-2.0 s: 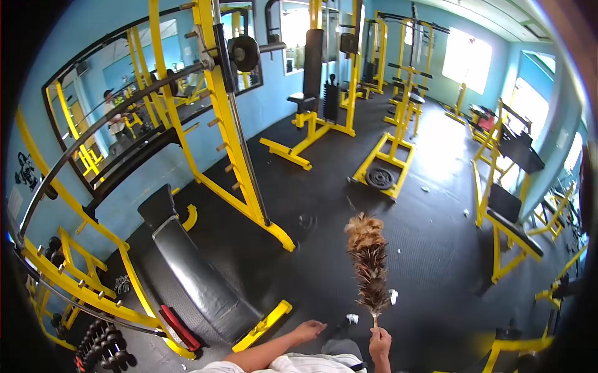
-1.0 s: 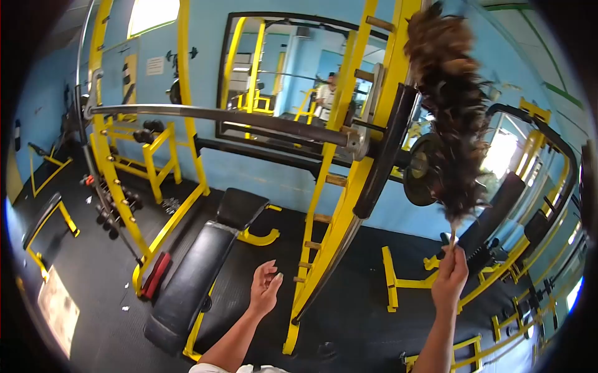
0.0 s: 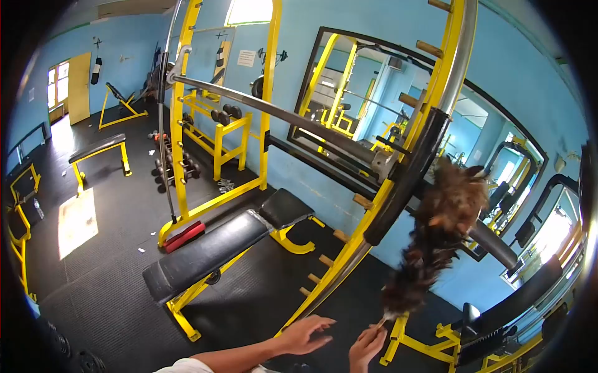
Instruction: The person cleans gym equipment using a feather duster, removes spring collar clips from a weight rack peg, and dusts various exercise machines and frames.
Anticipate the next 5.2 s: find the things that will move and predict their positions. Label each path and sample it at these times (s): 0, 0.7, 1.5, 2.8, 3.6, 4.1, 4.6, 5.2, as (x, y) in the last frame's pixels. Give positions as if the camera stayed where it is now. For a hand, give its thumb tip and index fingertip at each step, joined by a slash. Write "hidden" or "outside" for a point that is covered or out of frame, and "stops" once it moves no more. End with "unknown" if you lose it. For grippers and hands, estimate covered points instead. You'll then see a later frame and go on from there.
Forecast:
brown feather duster: (433, 244) (396, 259) (460, 252) (381, 285) (339, 320) (350, 307) (323, 343) (373, 298)
left hand: (329, 339)/(333, 323) (335, 345)/(340, 331) (328, 337)/(332, 321) (306, 349)/(304, 339) (296, 371)/(294, 360) (317, 362)/(314, 353) (329, 326)/(338, 313) (344, 301)/(338, 282)
right hand: (375, 329)/(370, 329) (363, 326)/(358, 330) (413, 329)/(408, 326) (353, 343)/(348, 346) (325, 370)/(323, 371) (326, 360)/(322, 360) (308, 359)/(302, 359) (366, 343)/(361, 342)

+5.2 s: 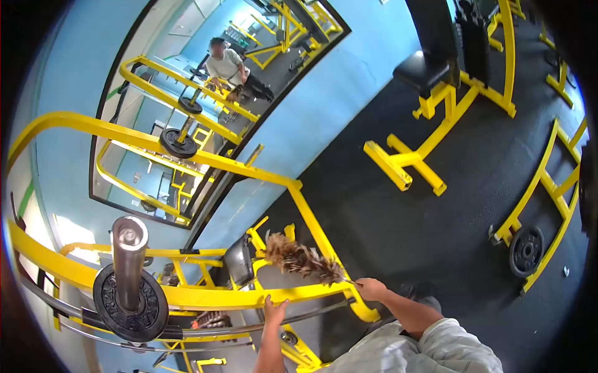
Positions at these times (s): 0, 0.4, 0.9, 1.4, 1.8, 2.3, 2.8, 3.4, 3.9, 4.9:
brown feather duster: (302, 260) (221, 268) (186, 269) (96, 214) (43, 200) hidden (57, 110) (108, 111) (166, 134) (208, 150)
left hand: (286, 303)/(268, 297) (255, 290)/(250, 290) (208, 286)/(189, 305) (164, 252)/(152, 259) (101, 216)/(81, 213) (50, 214)/(32, 219) (83, 172)/(66, 168) (132, 122)/(119, 119) (146, 130)/(134, 129) (187, 145)/(176, 152)
right hand: (356, 287)/(357, 285) (299, 276)/(292, 275) (260, 242)/(256, 245) (166, 190)/(160, 191) (99, 191)/(87, 191) (46, 174)/(41, 170) (88, 118)/(86, 116) (144, 87)/(138, 91) (190, 98)/(188, 100) (244, 128)/(241, 129)

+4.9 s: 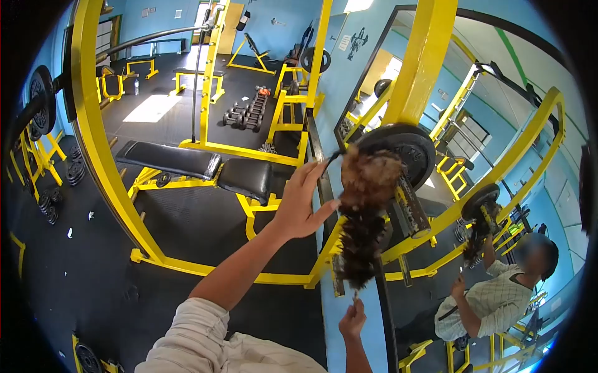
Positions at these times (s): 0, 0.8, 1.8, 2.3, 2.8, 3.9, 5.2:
brown feather duster: (364, 222) (327, 268) (320, 255) (292, 280) (279, 286) (236, 286) (179, 321)
left hand: (333, 201)/(324, 165) (310, 298)/(304, 281) (282, 299)/(279, 291) (249, 302)/(240, 297) (212, 305)/(203, 306) (212, 314)/(213, 317) (179, 327)/(179, 330)
right hand: (352, 306)/(356, 299) (340, 326)/(343, 319) (343, 307)/(342, 303) (288, 308)/(287, 310) (273, 318)/(274, 317) (249, 275)/(250, 273) (212, 308)/(216, 303)

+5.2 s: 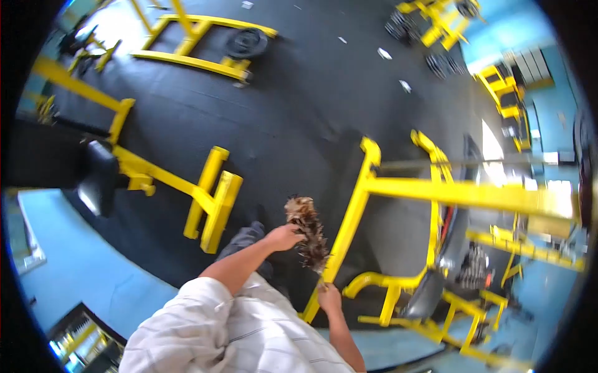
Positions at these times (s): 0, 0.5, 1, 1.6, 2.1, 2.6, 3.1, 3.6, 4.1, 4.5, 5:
brown feather duster: (309, 235) (277, 138) (262, 64) (141, 18) hidden hidden hidden hidden hidden outside (102, 14)
left hand: (303, 240)/(297, 230) (295, 133)/(290, 133) (269, 45)/(259, 58) (128, 0)/(105, 18) unknown
right hand: (319, 285)/(323, 287) (329, 212)/(339, 216) (343, 101)/(356, 105) (227, 15)/(229, 18) unknown

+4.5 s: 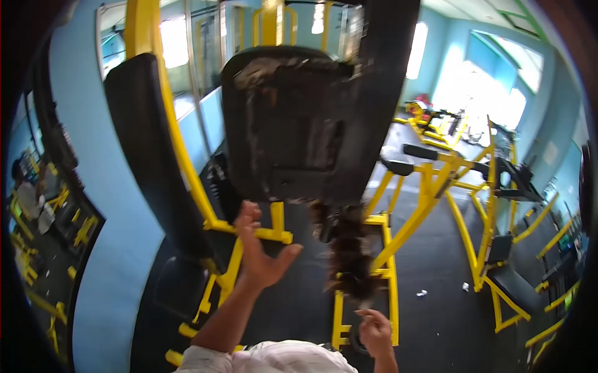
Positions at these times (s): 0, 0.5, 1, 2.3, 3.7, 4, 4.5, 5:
brown feather duster: (349, 247) (319, 245) (243, 295) (166, 286) (155, 241) (143, 146) (116, 61) outside
left hand: (295, 247)/(256, 209) (304, 287)/(281, 261) (252, 339)/(232, 326) (137, 366)/(132, 350) (88, 269)/(91, 254) (90, 238)/(96, 225) (104, 205)/(114, 191) (98, 186)/(101, 165)
right hand: (367, 317)/(361, 314) (364, 313)/(360, 313) (303, 329)/(300, 325) (196, 328)/(199, 322) (134, 249)/(140, 246) (137, 202)/(141, 199) (98, 129)/(109, 122) (98, 27)/(107, 18)

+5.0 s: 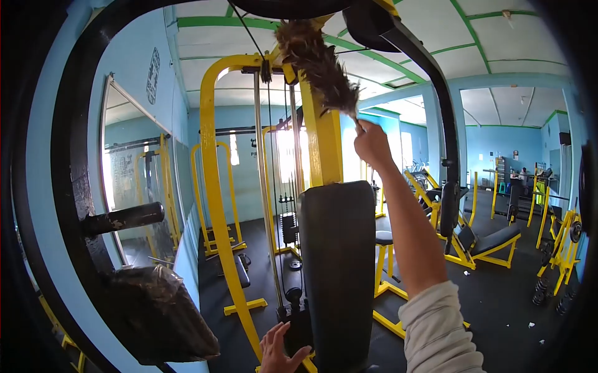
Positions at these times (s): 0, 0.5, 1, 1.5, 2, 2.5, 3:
brown feather duster: (320, 68) (307, 95) (369, 25) (370, 12) (283, 30) (349, 1) outside
left hand: (309, 348)/(289, 324) (295, 351)/(277, 328) (295, 362)/(279, 340) (291, 365)/(276, 344) outside/(305, 358) outside outside
right hand: (360, 130)/(358, 125) (378, 106)/(380, 104) (448, 68)/(444, 62) (483, 59)/(478, 47) (370, 103)/(368, 96) (425, 102)/(422, 102) (239, 90)/(238, 89)

